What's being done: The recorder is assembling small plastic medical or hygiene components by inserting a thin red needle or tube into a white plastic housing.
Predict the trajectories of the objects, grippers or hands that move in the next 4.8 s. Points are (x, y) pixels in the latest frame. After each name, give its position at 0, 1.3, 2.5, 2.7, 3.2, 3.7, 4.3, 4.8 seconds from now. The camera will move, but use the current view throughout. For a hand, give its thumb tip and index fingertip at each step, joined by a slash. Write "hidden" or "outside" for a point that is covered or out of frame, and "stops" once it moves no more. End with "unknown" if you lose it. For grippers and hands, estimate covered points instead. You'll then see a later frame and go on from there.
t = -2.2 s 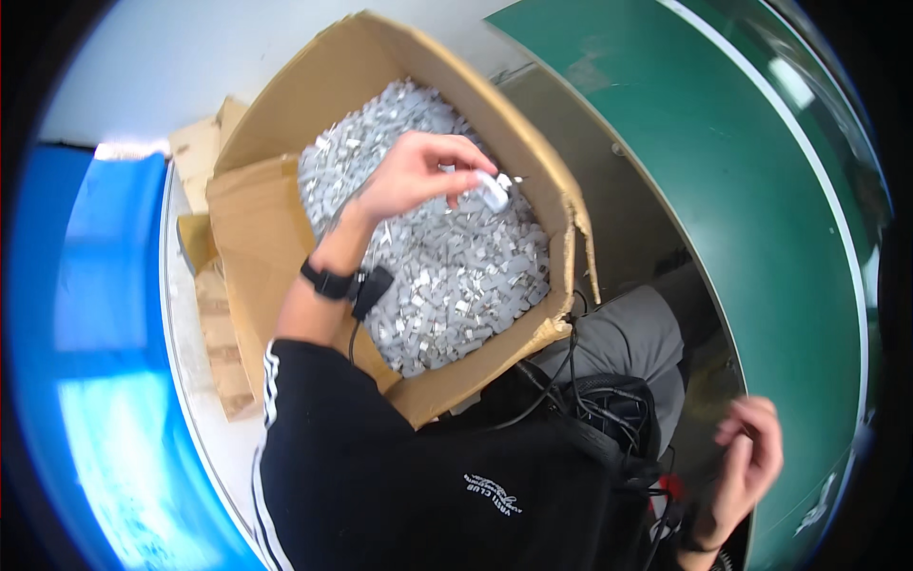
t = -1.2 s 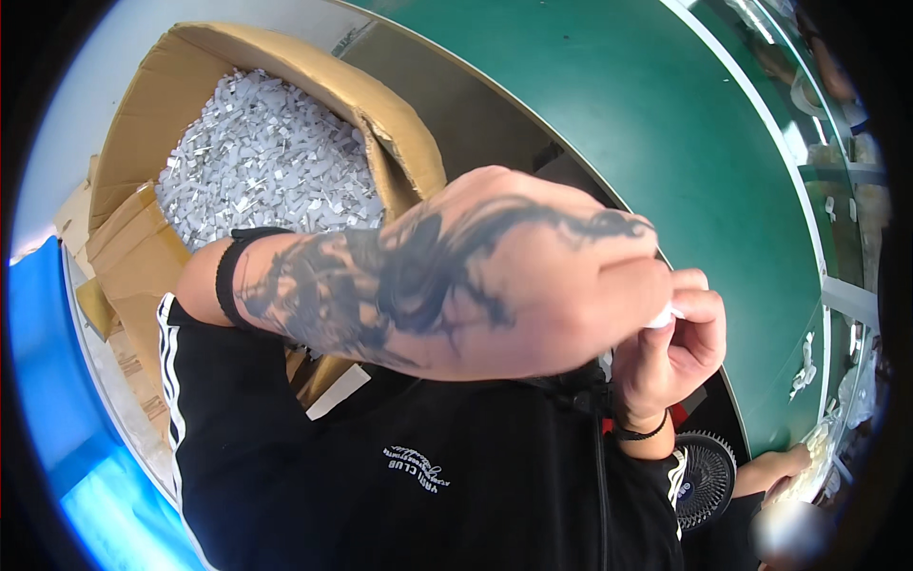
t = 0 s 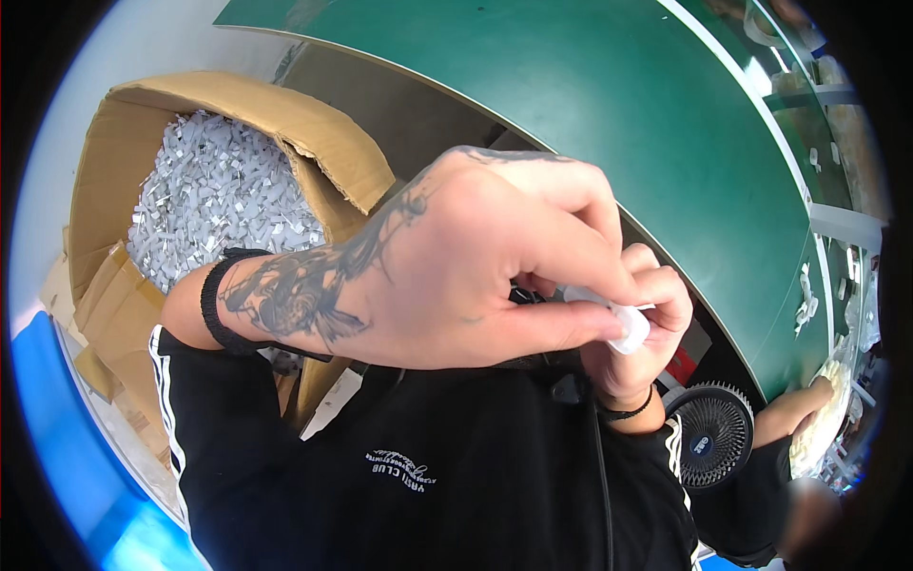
white plastic housing with red wire: (625, 327) (708, 162) hidden hidden hidden hidden hidden hidden
white plastic housing with red wire: hidden hidden hidden hidden hidden (517, 181) (567, 202) (580, 219)
left hand: (578, 336)/(619, 299) (458, 417)/(471, 400) (240, 196)/(231, 186) (242, 194)/(231, 185) (218, 175)/(215, 170) (467, 160)/(504, 121) (580, 265)/(563, 189) (580, 282)/(583, 199)
right hand: (607, 311)/(610, 295) (721, 173)/(705, 153) (776, 280)/(774, 244) (760, 278)/(762, 245) (748, 285)/(741, 254) (510, 252)/(556, 170) (600, 292)/(633, 238) (585, 274)/(617, 240)

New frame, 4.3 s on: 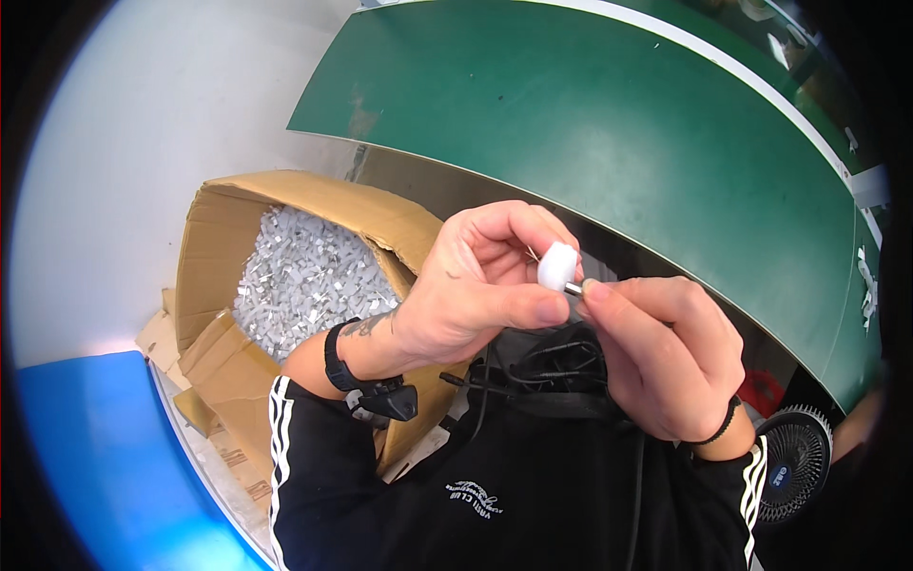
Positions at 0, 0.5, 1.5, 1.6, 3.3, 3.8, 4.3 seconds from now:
white plastic housing with red wire: (558, 267) (579, 276) (684, 329) (683, 330) hidden hidden hidden
left hand: (561, 312)/(553, 258) (582, 325)/(573, 261) (645, 344)/(664, 311) (649, 332)/(671, 309) (246, 308)/(246, 307) (269, 282)/(257, 277) (399, 353)/(399, 328)
right hand: (611, 332)/(612, 283) (601, 319)/(611, 287) (669, 332)/(682, 313) (670, 339)/(685, 320) (797, 231)/(795, 198) (732, 306)/(732, 276) (725, 301)/(720, 265)

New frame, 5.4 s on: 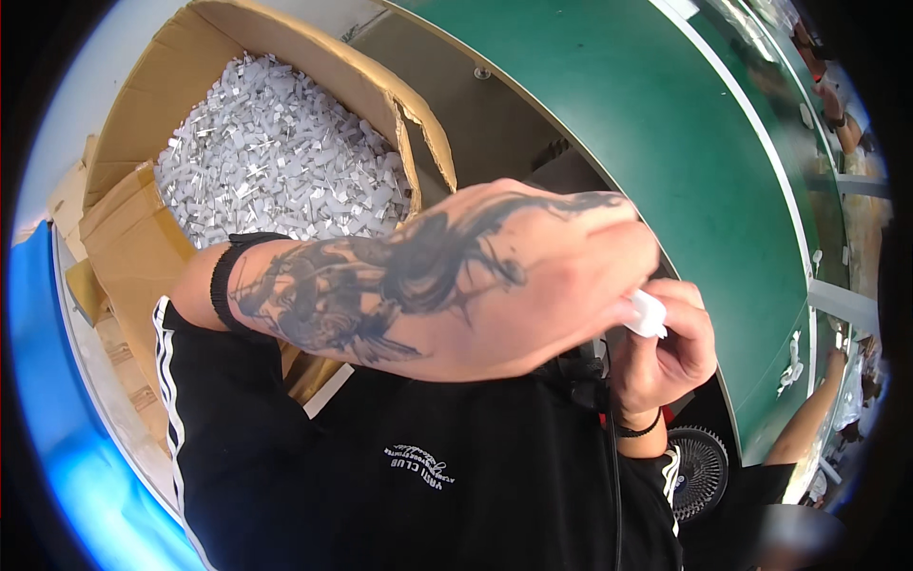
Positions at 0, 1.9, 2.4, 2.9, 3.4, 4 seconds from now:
white plastic housing with red wire: hidden hidden (402, 237) (592, 257) (635, 281) (643, 276)
left hand: (582, 313)/(604, 276) (354, 258)/(352, 241) (373, 236)/(397, 227) (536, 268)/(561, 224) (581, 299)/(612, 250) (573, 292)/(612, 248)
right hand: (627, 306)/(643, 303) (827, 264)/(822, 230) (513, 294)/(524, 232) (605, 275)/(618, 246) (610, 282)/(625, 265) (612, 279)/(629, 263)

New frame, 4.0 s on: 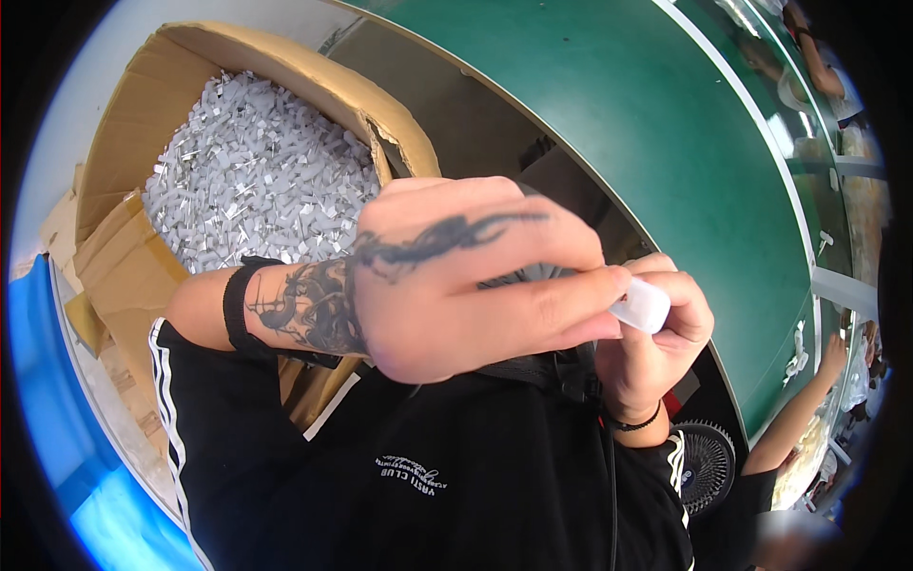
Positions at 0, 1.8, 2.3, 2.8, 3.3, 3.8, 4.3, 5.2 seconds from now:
white plastic housing with red wire: hidden hidden hidden (408, 218) (667, 327) (696, 366) (703, 344) hidden
left hand: (566, 323)/(606, 283) (277, 229)/(284, 214) (354, 250)/(350, 228) (386, 280)/(378, 215) (611, 345)/(641, 317) (646, 359)/(678, 315) (676, 349)/(708, 317) (286, 134)/(296, 118)

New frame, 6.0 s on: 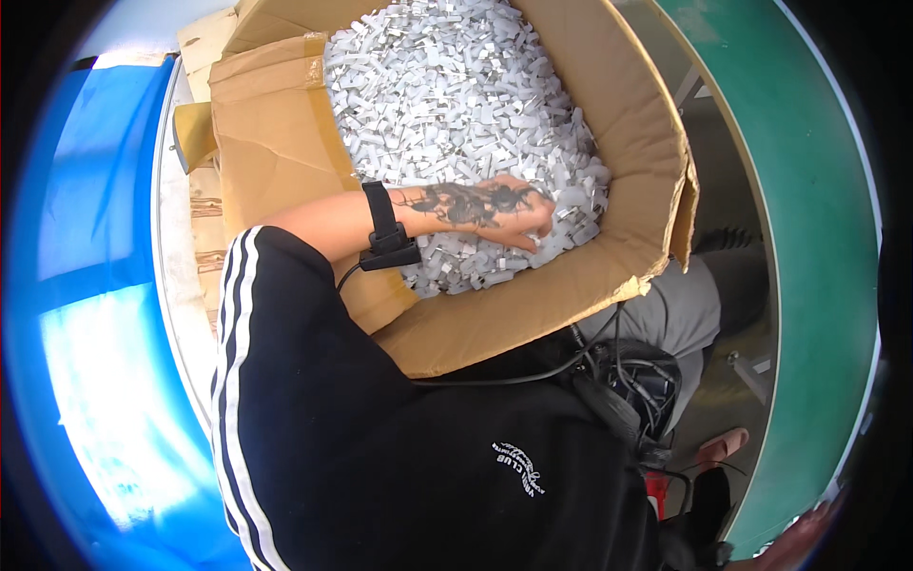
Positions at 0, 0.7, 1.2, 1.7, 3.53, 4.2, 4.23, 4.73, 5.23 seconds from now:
white plastic housing with red wire: hidden (684, 331) (775, 427) (777, 465) (771, 486) (771, 473) (770, 473) hidden hidden
left hand: (528, 240)/(536, 231) (645, 301)/(648, 283) (765, 465)/(832, 401) (767, 451)/(800, 439) (756, 484)/(789, 478) (758, 474)/(798, 471) (756, 473)/(797, 469) (677, 83)/(672, 67) (481, 247)/(486, 219)

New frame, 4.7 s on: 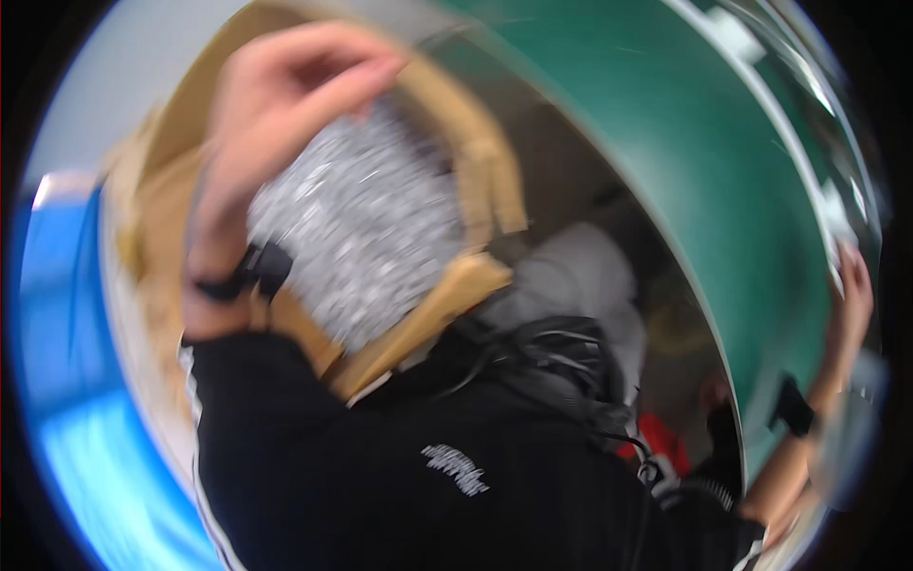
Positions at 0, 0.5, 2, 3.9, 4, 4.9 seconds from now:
left hand: (397, 98)/(403, 86) (379, 290)/(377, 266) (660, 374)/(688, 345) (343, 269)/(343, 252) (344, 256)/(345, 240) (668, 356)/(706, 327)
right hand: (841, 255)/(835, 245) (834, 282)/(826, 266) (649, 359)/(665, 342) unknown

